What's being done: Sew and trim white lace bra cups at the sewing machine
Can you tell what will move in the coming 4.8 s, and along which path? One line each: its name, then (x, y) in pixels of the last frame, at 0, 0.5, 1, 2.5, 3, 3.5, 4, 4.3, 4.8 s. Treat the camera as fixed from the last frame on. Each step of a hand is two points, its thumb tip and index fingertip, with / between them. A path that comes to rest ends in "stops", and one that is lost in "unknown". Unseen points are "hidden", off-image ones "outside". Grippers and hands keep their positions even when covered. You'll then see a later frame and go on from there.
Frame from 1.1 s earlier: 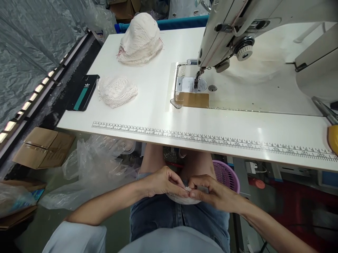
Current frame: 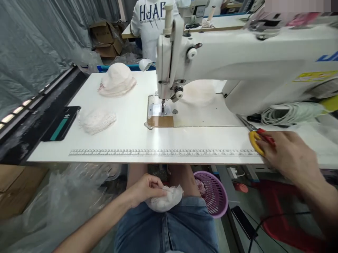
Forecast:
white lace bra cup: (166, 200) (161, 202) (159, 203) (159, 204) stops
red and yellow scissors: (257, 136) (221, 144) (207, 205) (196, 214) (196, 214) stops
left hand: (171, 194)/(165, 194) (165, 198)/(163, 197) (162, 204)/(165, 200) (163, 205)/(163, 202) stops
right hand: (258, 138)/(262, 135) (224, 154)/(229, 150) (203, 216)/(198, 189) (194, 220)/(189, 208) (194, 220)/(190, 210) (190, 227)/(191, 211) (189, 226)/(190, 210) (189, 227)/(193, 217) (189, 229)/(193, 215)

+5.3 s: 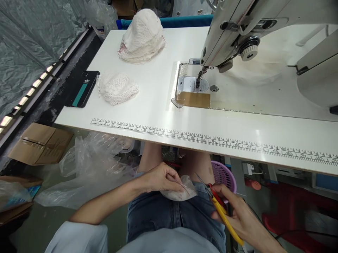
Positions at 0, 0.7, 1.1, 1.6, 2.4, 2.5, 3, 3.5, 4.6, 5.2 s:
red and yellow scissors: (217, 202) (204, 192) (213, 196) (217, 202) (215, 202) (215, 201) (218, 203) (265, 136) (270, 124) (270, 124)
right hand: (208, 207)/(210, 196) (191, 195)/(196, 190) (205, 203)/(208, 188) (214, 208)/(217, 200) (210, 208)/(215, 201) (210, 208)/(216, 203) (211, 209)/(217, 199) (274, 151)/(271, 140) (188, 186)/(193, 192) (186, 190)/(188, 191)

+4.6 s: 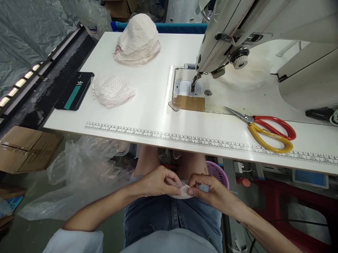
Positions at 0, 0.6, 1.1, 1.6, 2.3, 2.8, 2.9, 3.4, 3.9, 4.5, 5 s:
left hand: (184, 195)/(185, 190) (182, 194)/(184, 193) (182, 196)/(182, 194) (180, 200)/(180, 197) (184, 200)/(184, 197) (182, 199)/(182, 196) (182, 199)/(182, 196) (181, 196)/(178, 195) (180, 195)/(177, 194) (184, 198)/(179, 193) (187, 195)/(182, 192)
right hand: (187, 188)/(191, 194) (184, 193)/(186, 194) (184, 191)/(186, 195) (188, 192)/(190, 196) (185, 192)/(188, 197) (184, 196)/(185, 198) (183, 195)/(185, 198) (185, 199)/(186, 196) (188, 190)/(187, 196) (182, 190)/(184, 195) (275, 144)/(274, 135)

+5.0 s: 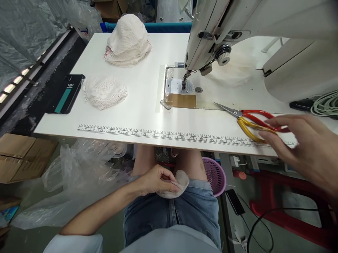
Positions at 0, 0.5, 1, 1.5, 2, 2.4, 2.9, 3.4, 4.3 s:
white lace bra cup: (175, 186) (174, 191) (172, 193) (171, 192) (172, 192) (173, 193) (171, 189) stops
red and yellow scissors: (247, 120) (246, 138) (214, 197) (218, 201) (210, 198) (210, 199) (248, 155) (216, 192) (216, 191)
left hand: (182, 191)/(178, 188) (180, 189)/(178, 187) (180, 192)/(180, 188) (178, 190)/(178, 187) (180, 191)/(180, 188) (180, 192)/(180, 188) (179, 187)/(179, 182) (175, 186)/(178, 181) (176, 185)/(178, 180)
right hand: (261, 136)/(261, 128) (256, 154)/(255, 138) (216, 214)/(207, 182) (220, 215)/(211, 191) (215, 209)/(204, 188) (215, 206)/(207, 192) (251, 173)/(250, 158) (217, 204)/(209, 177) (219, 198)/(214, 186)

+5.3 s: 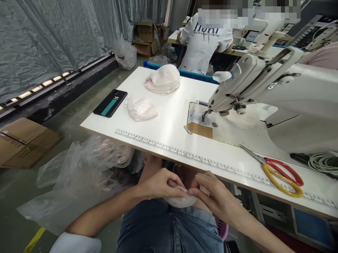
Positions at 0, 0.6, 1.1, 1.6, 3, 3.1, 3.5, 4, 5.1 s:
white lace bra cup: (181, 200) (174, 196) (157, 140) (164, 67) (162, 78) stops
small stack of white lace pieces: (142, 108) (142, 108) (142, 108) (142, 108) (142, 108) (142, 108) (142, 108) (142, 108) (146, 93)
left hand: (189, 197)/(187, 194) (176, 189)/(176, 190) (121, 151)/(147, 141) (153, 68)/(149, 54) (154, 118)/(157, 112) (152, 117)/(158, 110) (147, 116)/(161, 111) (155, 109)/(160, 102) (141, 97)/(151, 94)
right hand: (187, 189)/(194, 196) (179, 187)/(188, 194) (172, 112)/(174, 120) (176, 57)/(177, 58) unknown

